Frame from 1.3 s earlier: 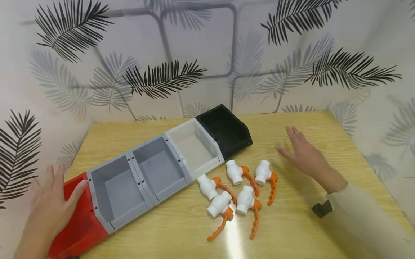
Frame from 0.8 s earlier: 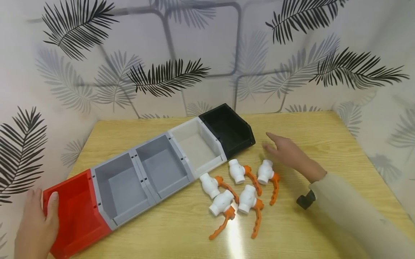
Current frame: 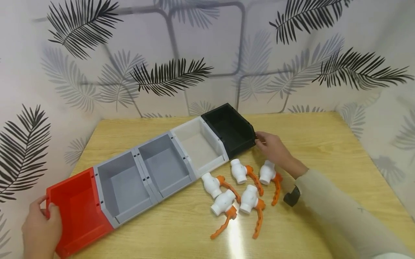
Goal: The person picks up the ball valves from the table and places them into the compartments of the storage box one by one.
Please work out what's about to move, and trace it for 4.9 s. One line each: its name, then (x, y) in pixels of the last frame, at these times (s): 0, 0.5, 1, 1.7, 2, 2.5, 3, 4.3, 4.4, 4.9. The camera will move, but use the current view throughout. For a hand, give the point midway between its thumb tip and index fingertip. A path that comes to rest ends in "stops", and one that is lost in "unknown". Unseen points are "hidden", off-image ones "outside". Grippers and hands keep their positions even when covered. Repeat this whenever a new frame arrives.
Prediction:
five-compartment multicolored storage box: (165, 165) (166, 163) (172, 158) (186, 149) (194, 144) (206, 138) (217, 136) (225, 131) (225, 130) (225, 126)
left hand: (59, 195) (62, 191) (74, 179) (96, 156) (107, 146) (125, 132) (138, 126) (148, 118) stops
right hand: (252, 136) (253, 134) (259, 133) (273, 134) (281, 135) (295, 139) (307, 144) (313, 140) (313, 140) (311, 137)

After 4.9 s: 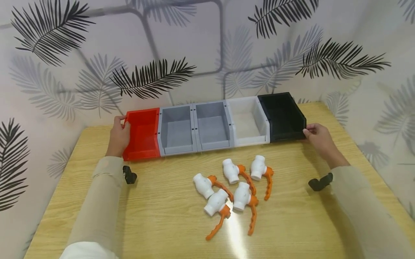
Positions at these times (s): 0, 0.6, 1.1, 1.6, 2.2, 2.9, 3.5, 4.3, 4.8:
left hand: (135, 119) (135, 119) (135, 119) (134, 119) (153, 140) (203, 216) (215, 222) (212, 216) (212, 215)
right hand: (298, 129) (297, 130) (297, 130) (299, 125) (294, 107) (291, 103) stops

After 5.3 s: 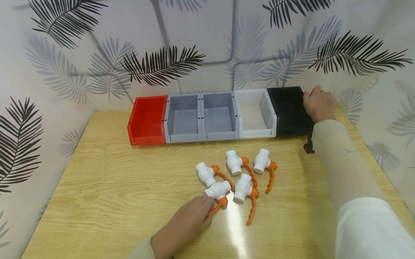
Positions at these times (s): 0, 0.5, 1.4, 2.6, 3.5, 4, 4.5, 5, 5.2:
white ball valve with orange handle: (219, 197) (219, 197) (209, 185) (142, 129) (149, 118) (153, 118) stops
left hand: (213, 204) (213, 205) (203, 198) (149, 144) (157, 128) (160, 127) stops

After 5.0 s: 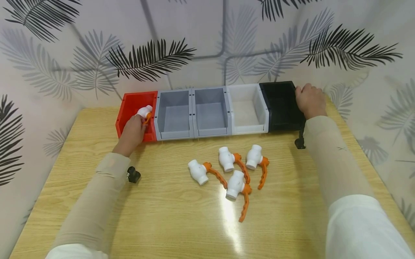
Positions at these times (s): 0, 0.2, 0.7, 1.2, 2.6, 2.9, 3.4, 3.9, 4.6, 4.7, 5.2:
left hand: (152, 125) (153, 126) (154, 127) (154, 128) (160, 120) (188, 137) (216, 169) (223, 174) (207, 179) (203, 180) (188, 181)

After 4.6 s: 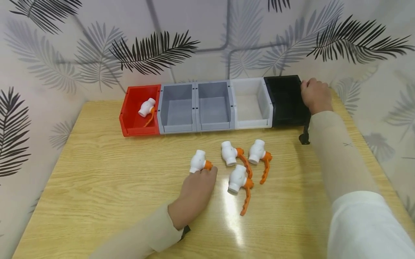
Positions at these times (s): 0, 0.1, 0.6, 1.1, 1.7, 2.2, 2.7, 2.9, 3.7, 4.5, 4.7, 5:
white ball valve with orange handle: (202, 164) (201, 164) (198, 167) (198, 167) (199, 168) (199, 167) (197, 155) (195, 149) (178, 112) (179, 106) stops
left hand: (210, 174) (205, 174) (191, 175) (189, 176) (191, 175) (190, 173) (187, 165) (187, 160) (181, 129) (183, 120) stops

